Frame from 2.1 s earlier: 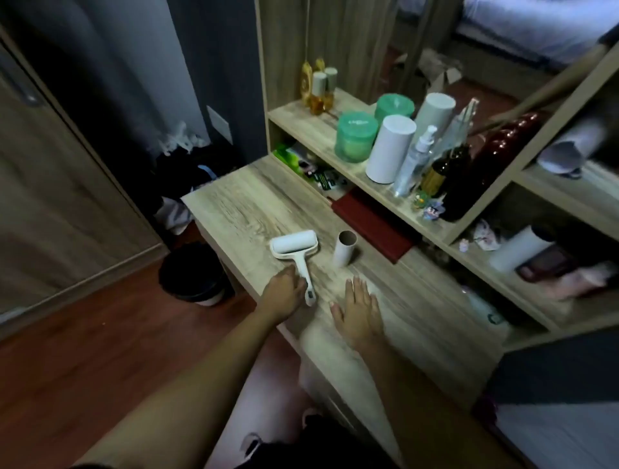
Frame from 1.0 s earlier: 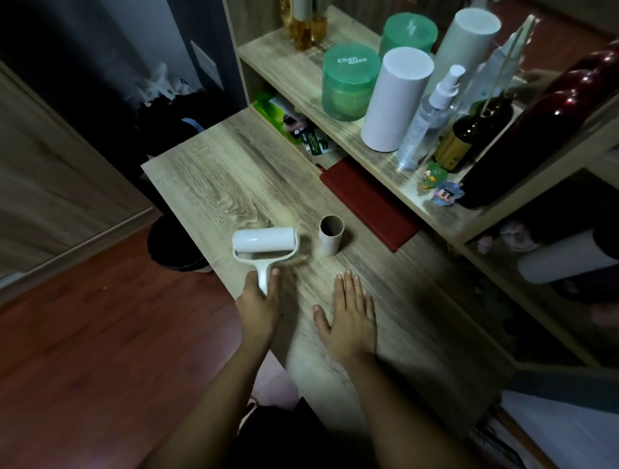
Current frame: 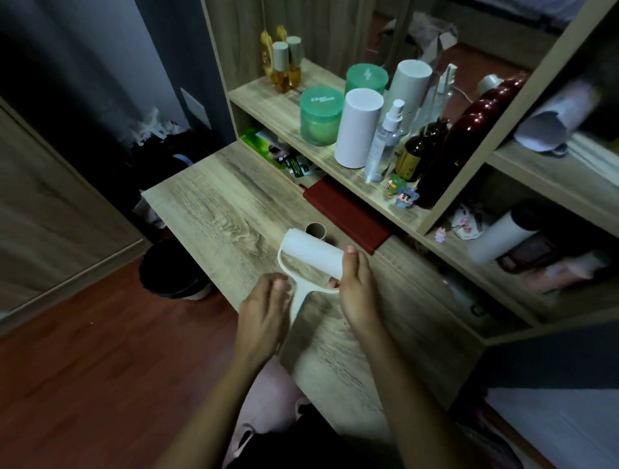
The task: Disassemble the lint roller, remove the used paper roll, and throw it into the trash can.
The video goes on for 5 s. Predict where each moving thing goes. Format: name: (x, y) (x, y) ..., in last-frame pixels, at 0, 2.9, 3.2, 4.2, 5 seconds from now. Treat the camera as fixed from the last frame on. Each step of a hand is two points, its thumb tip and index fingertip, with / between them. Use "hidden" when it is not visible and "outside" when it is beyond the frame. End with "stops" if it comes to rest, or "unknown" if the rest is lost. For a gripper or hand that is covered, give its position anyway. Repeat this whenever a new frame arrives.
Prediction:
white lint roller handle: (302, 287) (336, 297) (357, 312) (338, 305) (343, 295)
glossy white used paper roll: (315, 253) (374, 265) (372, 264) (323, 248) (326, 237)
round white end cap: hidden (348, 261) (348, 260) (278, 246) hidden
left hand: (279, 273)/(289, 276) (360, 270)/(340, 228) (360, 266)/(340, 227) (291, 239)/(287, 228) (290, 229)/(310, 230)
right hand: (348, 248)/(339, 249) (385, 247)/(372, 243) (386, 249)/(368, 247) (368, 239)/(362, 234) (361, 239)/(365, 208)

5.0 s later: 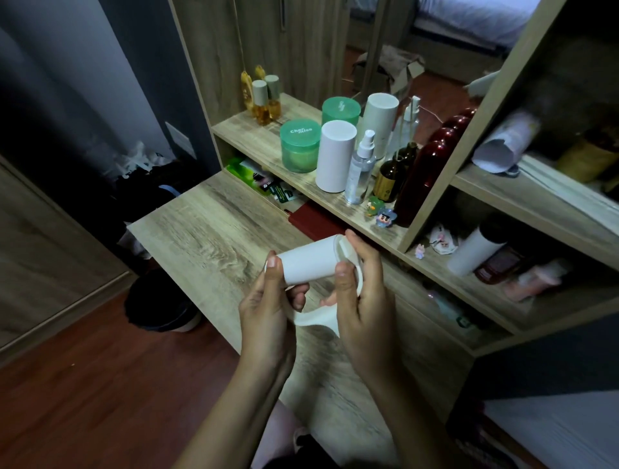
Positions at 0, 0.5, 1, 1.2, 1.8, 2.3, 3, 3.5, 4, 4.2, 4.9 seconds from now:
white lint roller handle: (327, 317) (335, 322) (337, 324) (337, 322) (361, 332) (351, 334) (354, 326) stops
glossy white used paper roll: (309, 262) (313, 268) (315, 268) (312, 268) (306, 266) (296, 270) (304, 279) (308, 280) stops
round white end cap: (345, 253) (344, 256) (345, 256) (339, 259) (327, 254) (320, 262) (328, 274) (334, 275) (339, 278) (333, 276) (338, 282)
left hand: (274, 256)/(294, 256) (281, 261)/(299, 265) (286, 261)/(300, 269) (285, 261)/(299, 266) (278, 261)/(290, 266) (269, 267)/(276, 267) (275, 271)/(287, 273) (279, 270)/(294, 275) (283, 273)/(299, 276) (286, 272)/(300, 275) (281, 269)/(297, 270)
right hand: (341, 263)/(343, 233) (340, 266)/(340, 236) (342, 264)/(339, 235) (350, 261)/(339, 236) (379, 269)/(367, 247) (346, 295)/(341, 297) (335, 266)/(333, 244) (323, 284)/(326, 251) (328, 289)/(328, 258) (321, 298)/(331, 270) (326, 300)/(337, 266)

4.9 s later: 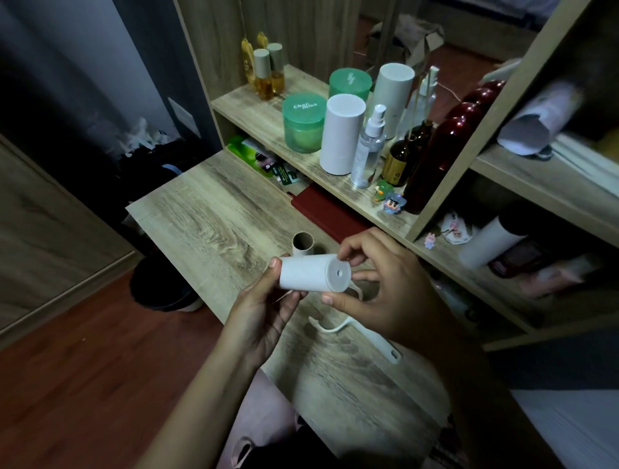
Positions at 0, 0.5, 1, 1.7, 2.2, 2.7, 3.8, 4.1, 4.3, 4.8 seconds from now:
glossy white used paper roll: (310, 273) (313, 274) (311, 268) (314, 271) (307, 265) (299, 268) (283, 268) (344, 260) (350, 257) (340, 252)
round white end cap: (339, 274) (339, 274) (336, 265) (346, 271) (339, 258) (352, 255) (320, 286) stops
round white end cap: hidden hidden hidden hidden hidden hidden (248, 268) (328, 263) (336, 260) (321, 256)
left hand: (278, 258)/(295, 259) (282, 260)/(300, 264) (281, 255)/(298, 260) (284, 255)/(299, 261) (279, 253)/(290, 261) (269, 260)/(281, 269) (255, 257)/(259, 251) (345, 273)/(326, 235) (351, 271)/(326, 228) (333, 268)/(314, 235)
right hand: (324, 295)/(337, 258) (321, 294)/(334, 257) (318, 286)/(330, 248) (326, 295)/(337, 257) (318, 284)/(327, 230) (342, 260)/(342, 236) (346, 237)/(323, 244) (356, 240)/(339, 243) (351, 234)/(334, 242) (348, 226)/(334, 230)

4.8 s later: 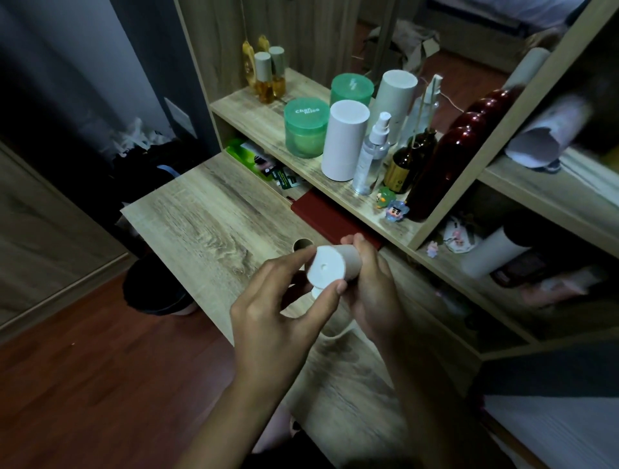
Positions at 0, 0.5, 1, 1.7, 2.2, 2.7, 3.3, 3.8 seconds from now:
glossy white used paper roll: (344, 262) (348, 260) (355, 255) (361, 254) (363, 258) (359, 256) (252, 252) (127, 272)
round white end cap: (326, 267) (321, 273) (314, 265) (292, 310) (301, 309) stops
left hand: (341, 281)/(322, 247) (345, 291)/(320, 256) (345, 286)/(305, 253) (303, 313)/(293, 297) (308, 318)/(297, 303) (308, 311)/(293, 289) (149, 305)/(150, 288) (16, 311)/(21, 302)
right hand: (353, 235)/(338, 239) (368, 233)/(355, 229) (376, 228)/(364, 223) (382, 225)/(374, 224) (386, 232)/(378, 231) (386, 228)/(377, 232) (232, 234)/(228, 239) (76, 253)/(71, 256)

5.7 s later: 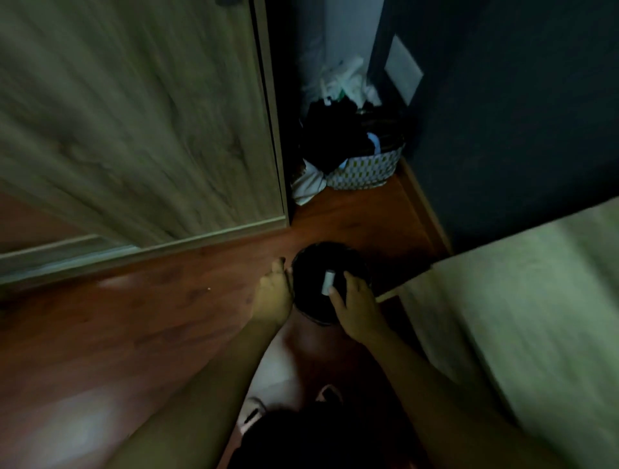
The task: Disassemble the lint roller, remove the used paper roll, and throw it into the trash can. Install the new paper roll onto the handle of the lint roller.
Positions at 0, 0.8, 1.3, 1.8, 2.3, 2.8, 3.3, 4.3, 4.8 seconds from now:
left hand: (289, 276)/(280, 261) outside outside outside outside outside unknown
right hand: (334, 288)/(351, 271) outside outside outside outside unknown

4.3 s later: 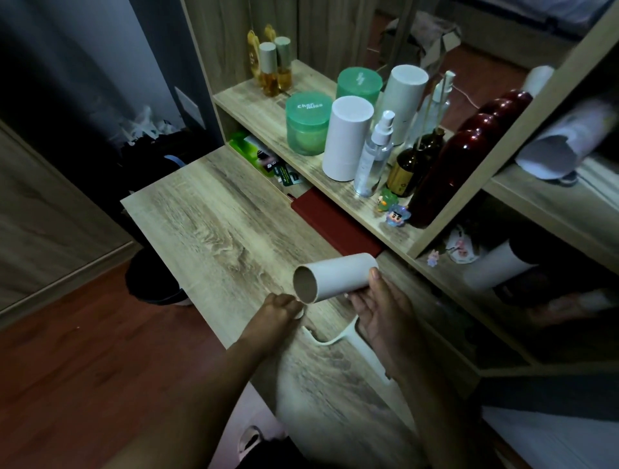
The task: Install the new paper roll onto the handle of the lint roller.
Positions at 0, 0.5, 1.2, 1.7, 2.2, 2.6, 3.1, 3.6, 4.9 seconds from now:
white lint roller handle: (351, 333) (351, 333) (351, 333) (351, 333) (351, 333) (351, 333) (351, 333) (351, 333) (336, 310)
white new paper roll: (336, 278) (340, 248) (342, 241) (342, 239) (341, 242) (334, 240) (339, 245) (334, 240) (291, 265)
round white end cap: (372, 267) (372, 238) hidden hidden hidden hidden hidden (370, 232) (309, 238)
round white end cap: (298, 310) (270, 227) (312, 242) (311, 242) (307, 244) (305, 247) (313, 248) (296, 247) (273, 296)
left hand: (301, 325)/(301, 322) (293, 241)/(278, 232) (321, 256)/(311, 235) (310, 253)/(305, 242) (304, 254)/(300, 240) (297, 255)/(289, 226) (315, 261)/(306, 225) (301, 250)/(293, 237) (275, 271)/(273, 274)
right hand: (371, 271)/(362, 266) (377, 238)/(360, 237) (375, 233)/(353, 232) (374, 233)/(359, 231) (367, 237)/(355, 235) (364, 234)/(344, 234) (367, 240)/(353, 240) (373, 235)/(359, 224) (339, 273)/(337, 277)

